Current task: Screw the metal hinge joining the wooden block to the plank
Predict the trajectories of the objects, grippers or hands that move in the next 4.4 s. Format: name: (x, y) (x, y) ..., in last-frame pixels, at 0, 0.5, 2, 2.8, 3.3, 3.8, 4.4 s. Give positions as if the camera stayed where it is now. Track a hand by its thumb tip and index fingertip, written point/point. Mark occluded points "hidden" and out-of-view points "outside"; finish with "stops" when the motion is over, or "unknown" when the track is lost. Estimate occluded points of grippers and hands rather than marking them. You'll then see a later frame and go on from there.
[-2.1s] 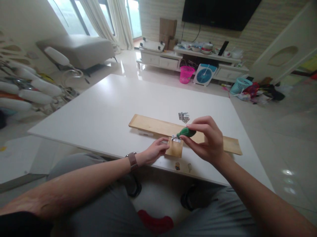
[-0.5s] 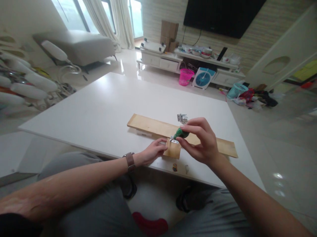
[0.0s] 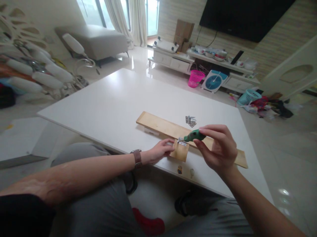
right hand: (194, 140)/(199, 130) (199, 141)/(202, 128) (193, 142)/(204, 131) (194, 141)/(195, 128) (191, 140)/(192, 128) (190, 140)/(196, 129) (189, 140)/(190, 130)

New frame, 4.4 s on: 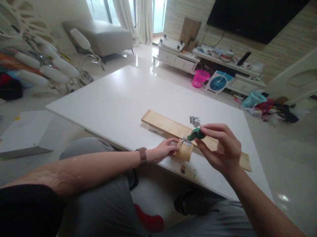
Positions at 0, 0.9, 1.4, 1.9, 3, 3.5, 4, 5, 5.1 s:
green-handled screwdriver: (196, 134) (197, 136) (200, 135) (202, 136) (224, 132) (273, 124) (249, 143) (214, 154) (214, 154)
small hinged wooden block: (184, 151) (183, 151) (184, 151) (183, 151) (183, 151) (185, 151) (192, 137) (191, 134) (191, 134)
left hand: (180, 150)/(180, 144) (180, 150)/(180, 144) (182, 149)/(181, 145) (182, 149)/(181, 144) (180, 150)/(180, 145) (181, 151)/(179, 152) (178, 135)/(185, 138) (179, 138)/(181, 136) (179, 139)/(180, 136)
right hand: (196, 140)/(199, 131) (195, 140)/(205, 133) (197, 139)/(200, 131) (195, 140)/(204, 134) (230, 132)/(257, 124) (278, 122)/outside (245, 129)/(245, 123) (197, 147)/(195, 141) (196, 147)/(193, 140)

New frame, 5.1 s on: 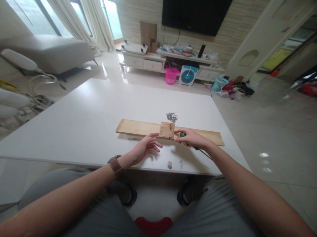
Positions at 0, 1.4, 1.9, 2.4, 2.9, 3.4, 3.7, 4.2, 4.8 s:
green-handled screwdriver: (191, 142) (197, 144) (197, 144) (196, 144) (193, 145) (193, 145) (192, 144) (186, 137) (186, 136)
small hinged wooden block: (167, 130) (165, 148) (167, 140) (168, 130) (168, 130) (167, 130) (168, 130) (168, 131) (169, 138)
left hand: (156, 139)/(159, 136) (158, 147)/(160, 149) (157, 140)/(163, 143) (158, 139)/(163, 136) (159, 141)/(163, 136) (159, 142)/(164, 136) (159, 142)/(164, 137) (159, 142)/(163, 140) (160, 143)/(163, 142)
right hand: (174, 141)/(172, 135) (179, 139)/(178, 135) (179, 136)/(178, 132) (178, 137)/(176, 132) (176, 141)/(174, 135) (176, 142)/(173, 133) (176, 142)/(173, 133) (178, 142)/(175, 136) (177, 142)/(175, 137)

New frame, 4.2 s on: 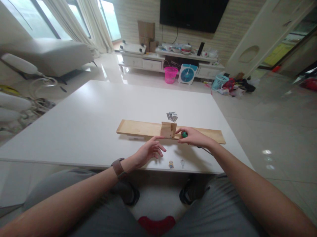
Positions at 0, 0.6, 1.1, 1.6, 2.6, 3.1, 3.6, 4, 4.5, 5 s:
small hinged wooden block: (168, 130) (170, 137) (169, 139) (168, 144) (166, 147) (168, 145) (169, 135) (169, 134) (168, 130) (168, 130)
left hand: (160, 142)/(164, 139) (161, 143)/(164, 141) (161, 143)/(164, 143) (161, 143)/(162, 146) (161, 145)/(164, 149) (160, 144)/(164, 146) (159, 141)/(166, 140) (160, 142)/(166, 139) (160, 143)/(164, 136) (161, 144)/(163, 135)

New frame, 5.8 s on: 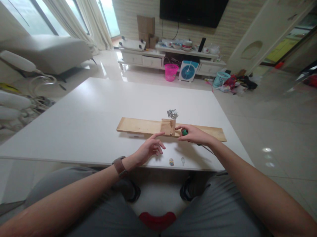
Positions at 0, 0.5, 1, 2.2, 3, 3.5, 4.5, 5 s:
small hinged wooden block: (168, 127) (169, 129) (170, 134) (167, 145) (168, 127) (168, 127) (167, 145) (167, 145)
left hand: (161, 141)/(164, 134) (161, 142)/(165, 137) (161, 142)/(165, 139) (160, 144)/(163, 146) (160, 140)/(164, 134) (162, 144)/(164, 133) (159, 141)/(161, 146) (159, 144)/(162, 146)

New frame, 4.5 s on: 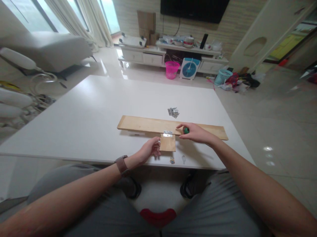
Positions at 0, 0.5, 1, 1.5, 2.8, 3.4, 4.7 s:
small hinged wooden block: (168, 143) (168, 143) (171, 135) (169, 126) (170, 127) (171, 129) (169, 125)
left hand: (160, 139)/(162, 144) (160, 142)/(163, 144) (160, 136)/(164, 137) (161, 137)/(165, 132) (162, 140)/(166, 135) (162, 140)/(166, 137) (162, 140)/(165, 132)
right hand: (181, 137)/(177, 130) (180, 137)/(177, 131) (180, 139)/(174, 130) (180, 138)/(176, 131) (178, 143)/(172, 136) (179, 143)/(172, 137) (177, 139)/(173, 134)

